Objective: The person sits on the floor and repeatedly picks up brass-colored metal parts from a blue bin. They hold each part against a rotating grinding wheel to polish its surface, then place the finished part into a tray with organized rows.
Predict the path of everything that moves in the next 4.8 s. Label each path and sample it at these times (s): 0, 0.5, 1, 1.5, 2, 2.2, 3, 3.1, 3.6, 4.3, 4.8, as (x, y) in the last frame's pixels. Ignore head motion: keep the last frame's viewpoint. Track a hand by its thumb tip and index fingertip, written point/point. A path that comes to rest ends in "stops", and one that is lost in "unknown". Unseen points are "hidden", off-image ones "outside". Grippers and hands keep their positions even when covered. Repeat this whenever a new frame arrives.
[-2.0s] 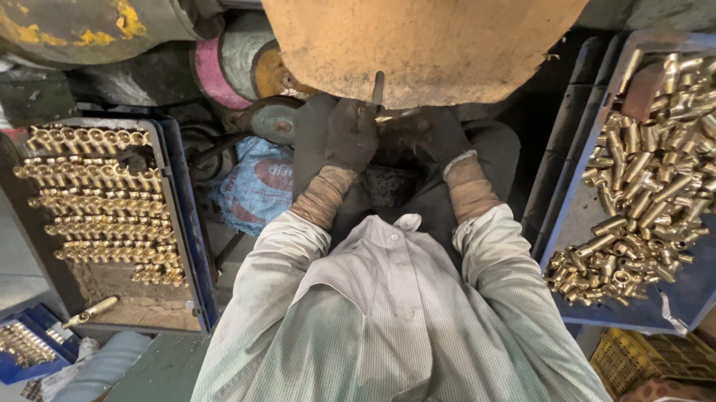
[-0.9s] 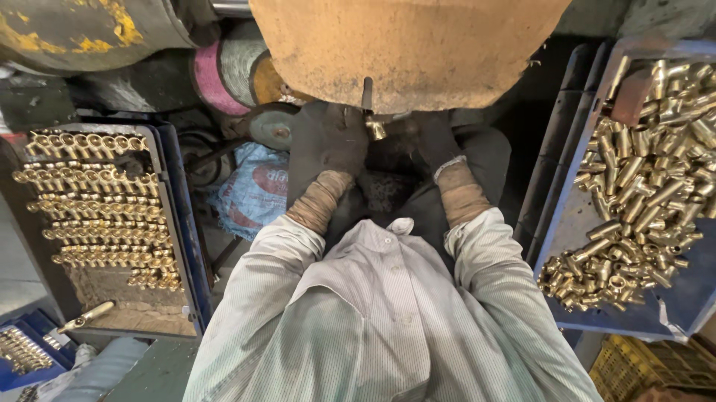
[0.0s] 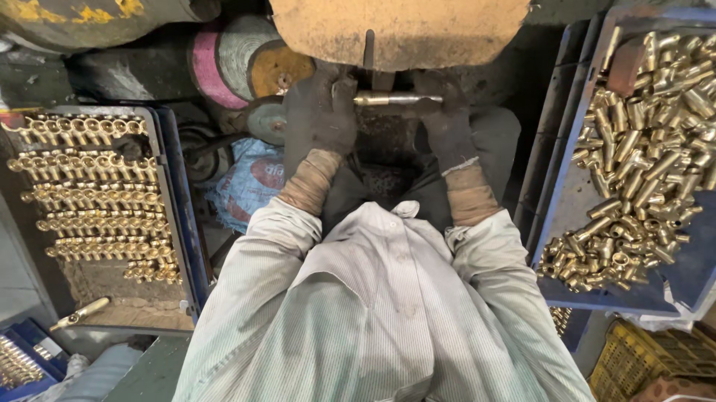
brass fitting on a steel rod: (385, 99) (379, 114) (368, 119) (383, 138) (414, 173) (398, 166) (404, 111) (405, 111) (403, 118) (404, 108) (399, 120)
left hand: (348, 86)/(344, 82) (354, 100)/(357, 94) (349, 113)/(346, 78) (348, 121)/(358, 102) (321, 174)/(305, 141) (356, 142)/(353, 131) (387, 84)/(406, 95) (385, 83)/(403, 93) (378, 88)/(391, 99) (379, 82)/(393, 97) (381, 87)/(399, 93)
right hand: (421, 99)/(425, 79) (402, 111)/(403, 111) (387, 123)/(392, 120) (413, 148)/(420, 117) (425, 209)/(421, 178) (419, 193)/(422, 166) (428, 132)/(427, 112) (430, 135)/(432, 119) (419, 142)/(428, 139) (434, 137)/(439, 131) (421, 137)/(416, 115)

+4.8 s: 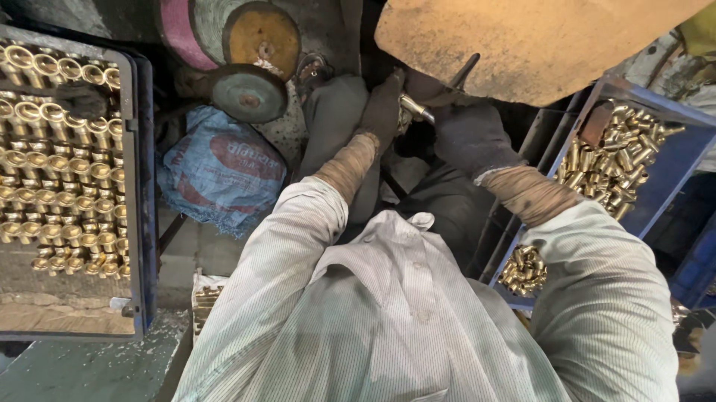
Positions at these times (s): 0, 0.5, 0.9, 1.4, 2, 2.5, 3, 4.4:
brass fitting on a steel rod: (414, 108) (417, 108) (412, 113) (427, 180) (460, 213) (428, 133) (407, 103) (416, 125)
left hand: (397, 71)/(409, 81) (399, 71)/(410, 97) (396, 84)/(397, 78) (429, 123)/(441, 120) (480, 170)/(497, 160) (407, 98)/(417, 98) (388, 74)/(398, 81) (405, 85)/(408, 80)
right hand: (442, 130)/(442, 107) (435, 138)/(428, 119) (426, 141)/(431, 145) (412, 233)/(419, 202) (414, 257)/(439, 248) (445, 170)/(461, 145) (435, 115)/(439, 112) (438, 161)/(450, 137)

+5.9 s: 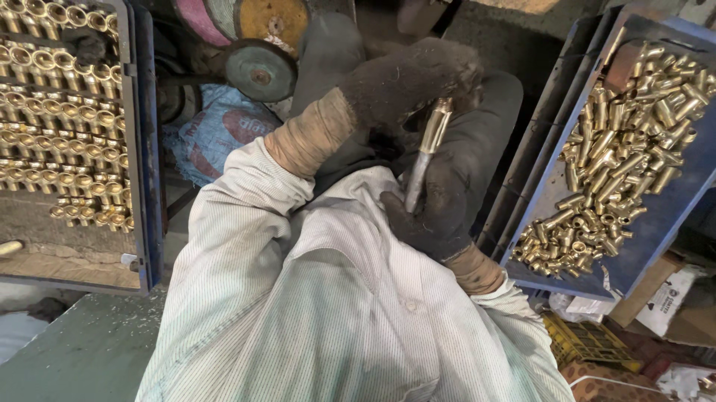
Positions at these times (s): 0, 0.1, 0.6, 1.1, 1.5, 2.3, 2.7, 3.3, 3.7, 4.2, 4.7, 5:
brass fitting on a steel rod: (431, 141) (426, 138) (404, 52) (399, 54) (404, 53) (402, 56) (399, 54) (376, 87) (402, 27) outside outside outside
left hand: (449, 96)/(466, 83) (443, 89)/(459, 79) (380, 26)/(386, 17) (378, 18)/(389, 36) (378, 20)/(388, 33) (383, 30)/(387, 34) (380, 33)/(383, 40) (371, 37)/(367, 43) outside outside outside outside
right hand: (386, 192)/(432, 153) (389, 190)/(418, 155) (421, 80)/(426, 63) (414, 70)/(421, 60) (419, 64)/(430, 50) (431, 52)/(429, 67) (432, 46)/(423, 48) (394, 141)/(378, 107) (373, 144)/(375, 69) (389, 108)/(418, 22) (392, 111)/(414, 28) (395, 116)/(415, 34)

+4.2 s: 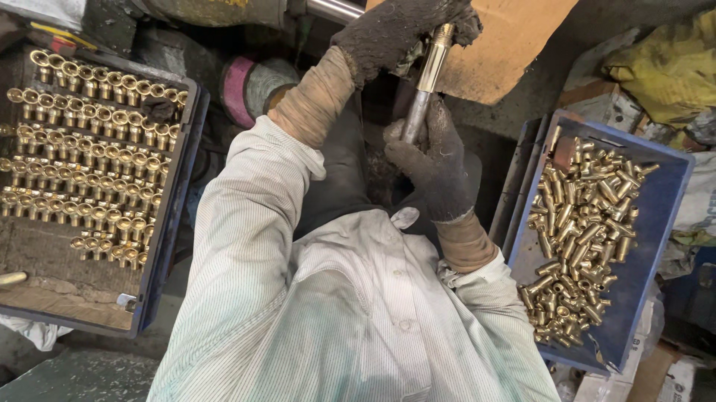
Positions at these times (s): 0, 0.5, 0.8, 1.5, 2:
brass fitting on a steel rod: (430, 78) (428, 85) (428, 89) (424, 123) (354, 168)
left hand: (443, 31)/(467, 6) (445, 33)/(464, 26) (446, 31)/(462, 30) (428, 90)/(448, 77) (372, 139)/(372, 128)
right hand: (390, 147)/(408, 99) (392, 150)/(405, 104) (394, 153)/(406, 107) (402, 182)/(401, 141) (569, 139)/(581, 147)

